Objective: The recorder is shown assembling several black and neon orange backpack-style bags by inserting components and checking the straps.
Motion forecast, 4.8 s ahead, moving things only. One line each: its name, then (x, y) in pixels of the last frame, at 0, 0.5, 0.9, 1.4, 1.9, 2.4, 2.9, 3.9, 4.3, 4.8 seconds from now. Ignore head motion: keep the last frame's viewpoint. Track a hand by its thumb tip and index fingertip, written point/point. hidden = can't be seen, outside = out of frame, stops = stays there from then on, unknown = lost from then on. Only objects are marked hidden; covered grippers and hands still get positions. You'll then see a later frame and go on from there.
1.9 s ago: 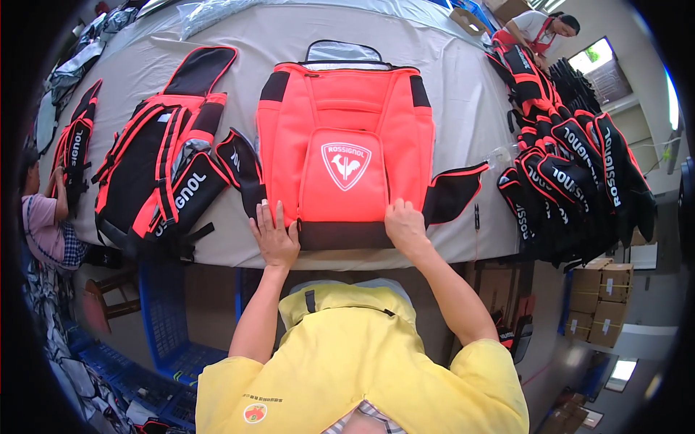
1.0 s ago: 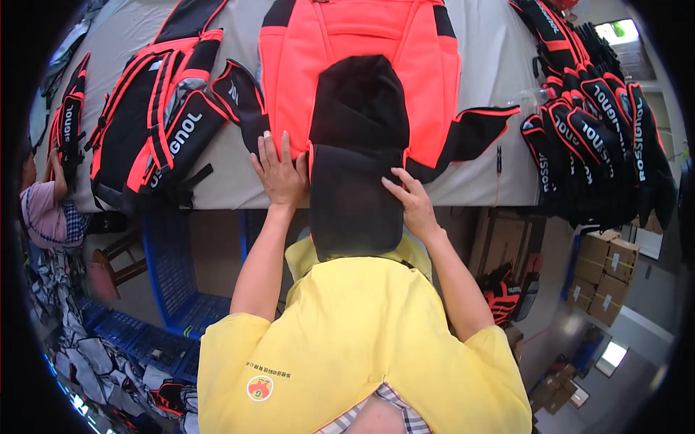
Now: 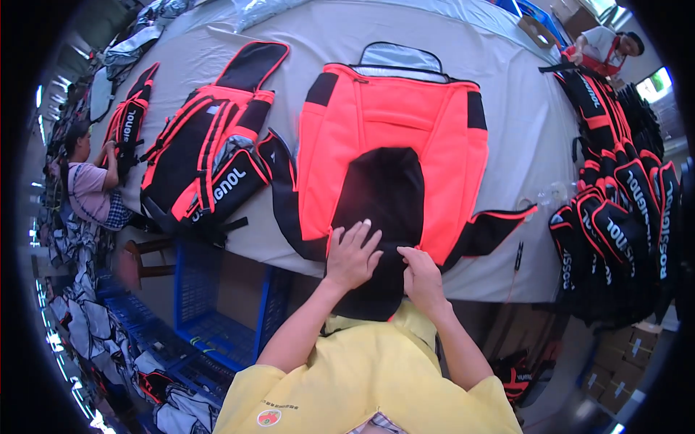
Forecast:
neon orange and black Rossignol backpack: (389, 168) (386, 159) (389, 159) (386, 164) (391, 171) (375, 148) (379, 178) (387, 173) (380, 164) (375, 153)
left hand: (380, 252)/(378, 232) (387, 256)/(385, 237) (389, 262)/(387, 243) (382, 264)/(388, 241) (368, 284)/(368, 267) (355, 152)/(351, 136) (345, 156)/(339, 130) (350, 152)/(345, 129) (352, 147)/(348, 125) (399, 166)/(378, 162)
right hand: (408, 265)/(399, 248) (387, 174)/(389, 179) (385, 181)/(386, 184) (365, 269)/(372, 256) (382, 197)/(384, 197) (394, 151)/(404, 139) (436, 175)/(454, 170) (474, 148)/(481, 150) (398, 116)/(412, 119) (376, 216)/(394, 216)

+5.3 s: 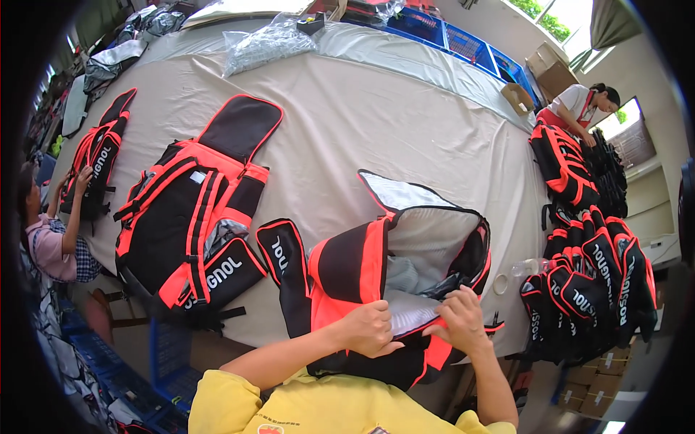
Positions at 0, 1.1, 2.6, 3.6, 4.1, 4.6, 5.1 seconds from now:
neon orange and black Rossignol backpack: (389, 291) (404, 305) (419, 309) (387, 304) (389, 311) (389, 307) (400, 283)
left hand: (400, 344)/(378, 335) (352, 303)/(338, 311) (363, 325)/(354, 328) (352, 365)/(356, 355) (336, 374)/(348, 363) (335, 370)/(341, 362) (380, 269)/(389, 249)
right hand: (421, 332)/(439, 316) (374, 352)/(387, 352) (409, 364)/(415, 350) (431, 356)/(431, 342) (434, 374)/(430, 368) (427, 374)/(424, 373) (461, 309)/(480, 291)

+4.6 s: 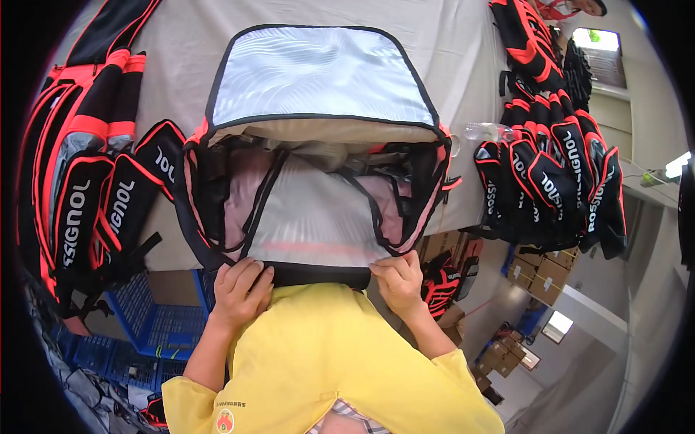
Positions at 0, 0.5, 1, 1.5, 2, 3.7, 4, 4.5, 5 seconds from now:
neon orange and black Rossignol backpack: (317, 184) (321, 152) (319, 136) (319, 145) (314, 138) (605, 280) (631, 347) (621, 149) (387, 84)
left hand: (266, 282)/(270, 272) (287, 135)/(295, 103) (289, 181)/(287, 157) (209, 200)/(195, 181) (204, 208)/(185, 197) (417, 292)/(450, 263) (602, 315)/(620, 296) (398, 185)/(409, 145) (385, 68)/(387, 56)
right hand: (379, 268)/(375, 267) (415, 185)/(443, 161) (338, 287)/(345, 273) (366, 158)/(334, 155) (385, 199)/(374, 208) (598, 360)/(604, 314) unknown

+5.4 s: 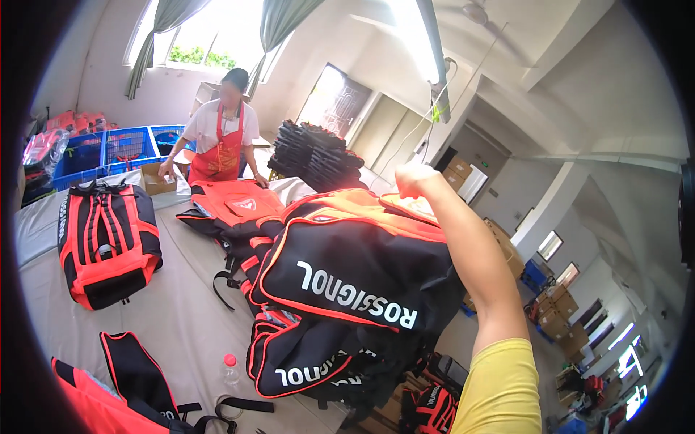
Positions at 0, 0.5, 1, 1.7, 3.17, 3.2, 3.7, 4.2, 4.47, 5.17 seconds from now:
neon orange and black Rossignol backpack: (114, 407) (113, 407) (113, 407) outside (502, 146) (483, 144) (426, 262) (359, 263) stops
left hand: (123, 385)/(124, 377) (139, 390)/(142, 386) (146, 386)/(148, 386) unknown
right hand: (398, 197)/(401, 191) (384, 198)/(389, 194) (276, 319)/(298, 324) outside (563, 212)/(552, 196) (545, 209)/(533, 196) (450, 309)/(448, 301) (453, 294)/(451, 285) (358, 414)/(359, 408) outside

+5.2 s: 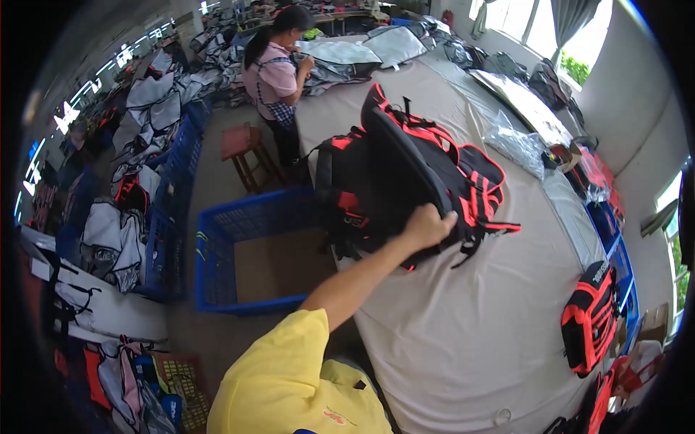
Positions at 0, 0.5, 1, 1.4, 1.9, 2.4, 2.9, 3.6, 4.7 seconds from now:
neon orange and black Rossignol backpack: (418, 179) (444, 325) (447, 324) (443, 323) (444, 333) (454, 323) (458, 316) (444, 310) (443, 306)
left hand: (444, 211)/(425, 222) (384, 363)/(374, 372) (386, 325)/(384, 317) (374, 340)/(374, 334) (346, 332)/(343, 332) (405, 340)/(401, 323) (401, 334)/(409, 324) (359, 304)/(365, 303) (354, 310)/(358, 307)
right hand: outside (444, 412)/(437, 413) outside (422, 329)/(420, 301) (424, 357)/(447, 356) (421, 365)/(445, 358) (463, 372)/(469, 368) (450, 367)/(456, 370) (429, 300)/(443, 304)

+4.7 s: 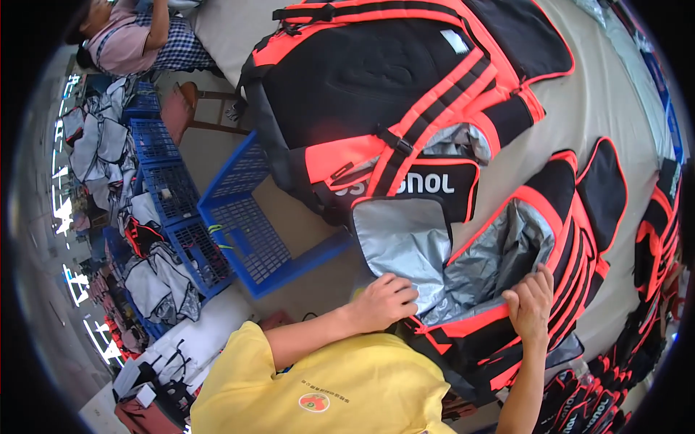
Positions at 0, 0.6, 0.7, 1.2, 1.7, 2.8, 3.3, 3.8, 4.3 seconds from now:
neon orange and black Rossignol backpack: (516, 282) (522, 280) (532, 286) (521, 274) (529, 264) (522, 272) (517, 271) (524, 273) (519, 284)
left hand: (401, 311)/(405, 305) (536, 248)/(552, 221) (554, 234)/(565, 206) (516, 211)/(530, 185) (514, 213)/(527, 185) (507, 200)/(526, 179) (512, 205)/(527, 182) (524, 210)/(535, 185) (528, 263)/(535, 243)
right hand: (499, 291)/(517, 291) (492, 306)/(527, 299) (488, 308)/(522, 301) (587, 252)/(589, 253) (559, 155)/(558, 160) (567, 266)/(568, 269) (567, 264)/(568, 267) (610, 251)/(605, 249) (507, 349)/(536, 347)

